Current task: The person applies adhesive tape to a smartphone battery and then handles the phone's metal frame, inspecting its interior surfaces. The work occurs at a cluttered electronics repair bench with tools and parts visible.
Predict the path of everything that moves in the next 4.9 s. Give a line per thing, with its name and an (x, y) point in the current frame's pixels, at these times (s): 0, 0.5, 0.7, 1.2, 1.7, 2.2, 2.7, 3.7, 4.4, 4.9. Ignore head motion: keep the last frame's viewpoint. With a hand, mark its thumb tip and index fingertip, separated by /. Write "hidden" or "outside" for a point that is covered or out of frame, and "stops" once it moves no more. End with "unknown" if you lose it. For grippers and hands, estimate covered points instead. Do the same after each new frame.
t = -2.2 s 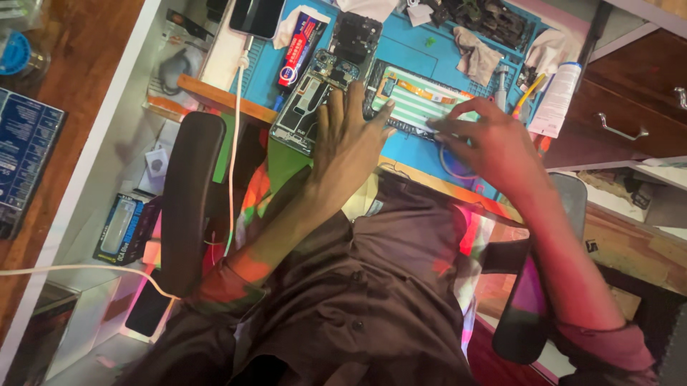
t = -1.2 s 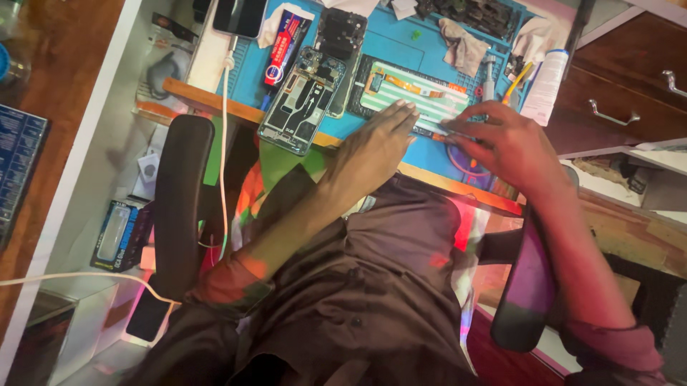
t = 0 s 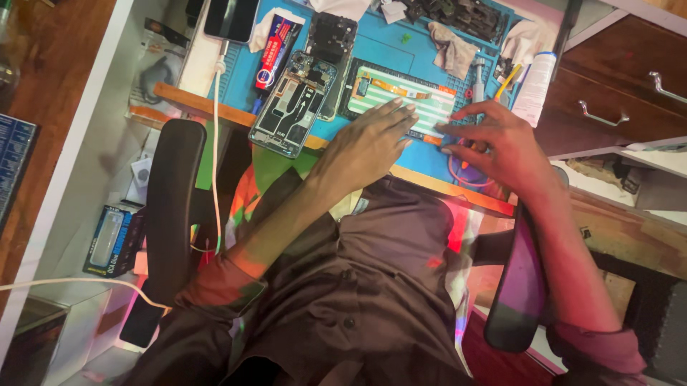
thin adhesive tape roll: (471, 165) (474, 167) (472, 166) (471, 167) (471, 168) (473, 168) (475, 168) (477, 183) hidden hidden
left hand: (406, 146)/(411, 116) (406, 147)/(412, 117) (406, 148)/(414, 118) (446, 133)/(426, 138) (442, 129)/(426, 143) (443, 127)/(427, 138) (441, 128)/(424, 139) (416, 143)/(438, 136) (416, 167)/(439, 154) (420, 180)/(454, 148)
right hand: (454, 153)/(444, 130) (457, 155)/(447, 133) (457, 150)/(449, 127) (465, 135)/(466, 125) (465, 136)/(467, 125) (463, 139)/(464, 128) (468, 144)/(466, 130) (463, 180)/(457, 141) (455, 168)/(449, 178) (444, 177)/(451, 192)

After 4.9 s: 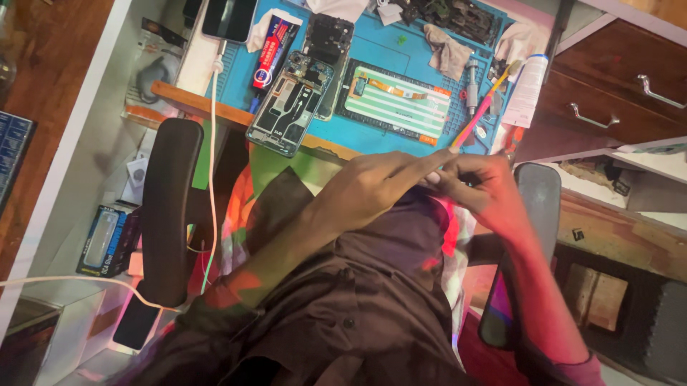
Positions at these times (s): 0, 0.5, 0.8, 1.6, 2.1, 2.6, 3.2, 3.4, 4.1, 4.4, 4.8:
smartphone metal frame: (290, 104) (290, 104) (290, 104) (290, 104) (290, 104) (299, 96) (324, 99) (368, 122) (382, 146) (361, 131) (241, 87)
left hand: (416, 178)/(450, 146) (366, 132)/(364, 121) (396, 128)/(399, 90) (393, 121)/(392, 88) (382, 120)/(386, 86) (313, 121)/(289, 67) (293, 108)/(317, 75) (310, 124)/(350, 92) (343, 157)/(377, 106) (322, 135)/(347, 88) (167, 101)/(183, 49)
right hand: (440, 176)/(446, 191) (670, 39)/(649, 42) (669, 23)/(665, 13) outside (587, 41)/(609, 26) (427, 115)/(432, 86) (449, 117)/(449, 81) (438, 102)/(440, 54) (430, 79)/(437, 68) (407, 50)/(414, 43) (338, 84)/(337, 65)

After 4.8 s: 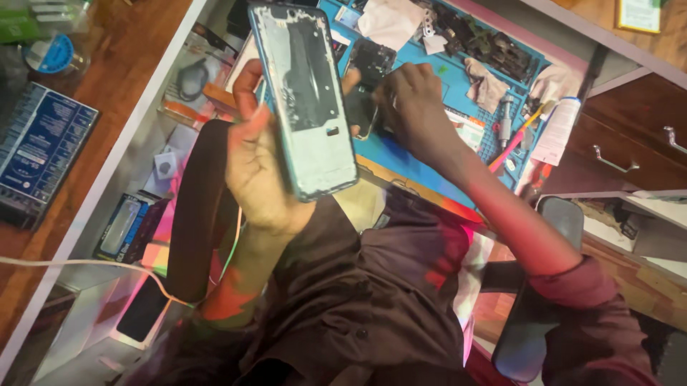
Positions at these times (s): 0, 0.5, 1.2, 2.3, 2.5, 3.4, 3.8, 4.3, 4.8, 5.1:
smartphone metal frame: (304, 100) (411, 169) (487, 208) (503, 229) (503, 234) (489, 204) (464, 231) (392, 185) (290, 243) (244, 202)
red and blue glue tube: (337, 45) (337, 45) (337, 45) (337, 45) (337, 45) (337, 45) (337, 45) (337, 45) (337, 45) (316, 63)
left hand: (256, 112)/(269, 64) (335, 138)/(381, 94) (456, 187)/(481, 133) (505, 231)/(503, 142) (516, 252)/(516, 153) (511, 307)/(392, 178) (311, 175)/(378, 109) (428, 235)/(300, 108) (246, 243)/(168, 135) (188, 230)/(146, 127)
right hand: (384, 103)/(386, 86) (436, 101)/(433, 88) (570, 178)/(587, 140) (589, 182)/(590, 148) (583, 179)/(574, 146) (639, 306)/(603, 113) (574, 301)/(662, 84) (485, 286)/(477, 134) (367, 204)/(353, 197) (328, 106)/(298, 85)

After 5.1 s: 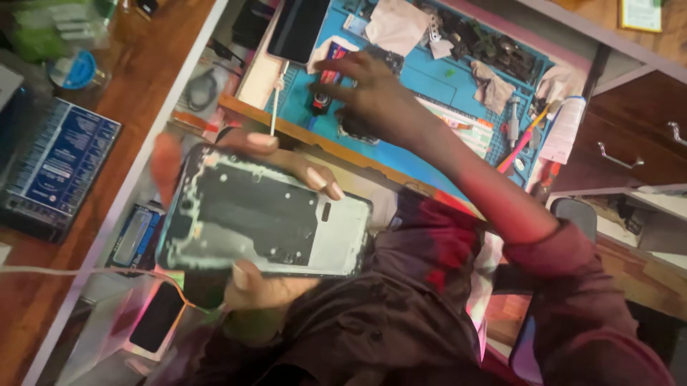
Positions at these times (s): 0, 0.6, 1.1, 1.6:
smartphone metal frame: (266, 214) (329, 207) (378, 187) (332, 108)
red and blue glue tube: (328, 77) (389, 135) (447, 190) (516, 165)
left hand: (226, 243)/(178, 146) (270, 205)/(294, 110) (317, 133)/(367, 86) (301, 62)/(328, 45)
right hand: (340, 117)/(311, 98) (373, 167)/(354, 125) (455, 198)/(445, 161) (522, 168)/(516, 142)

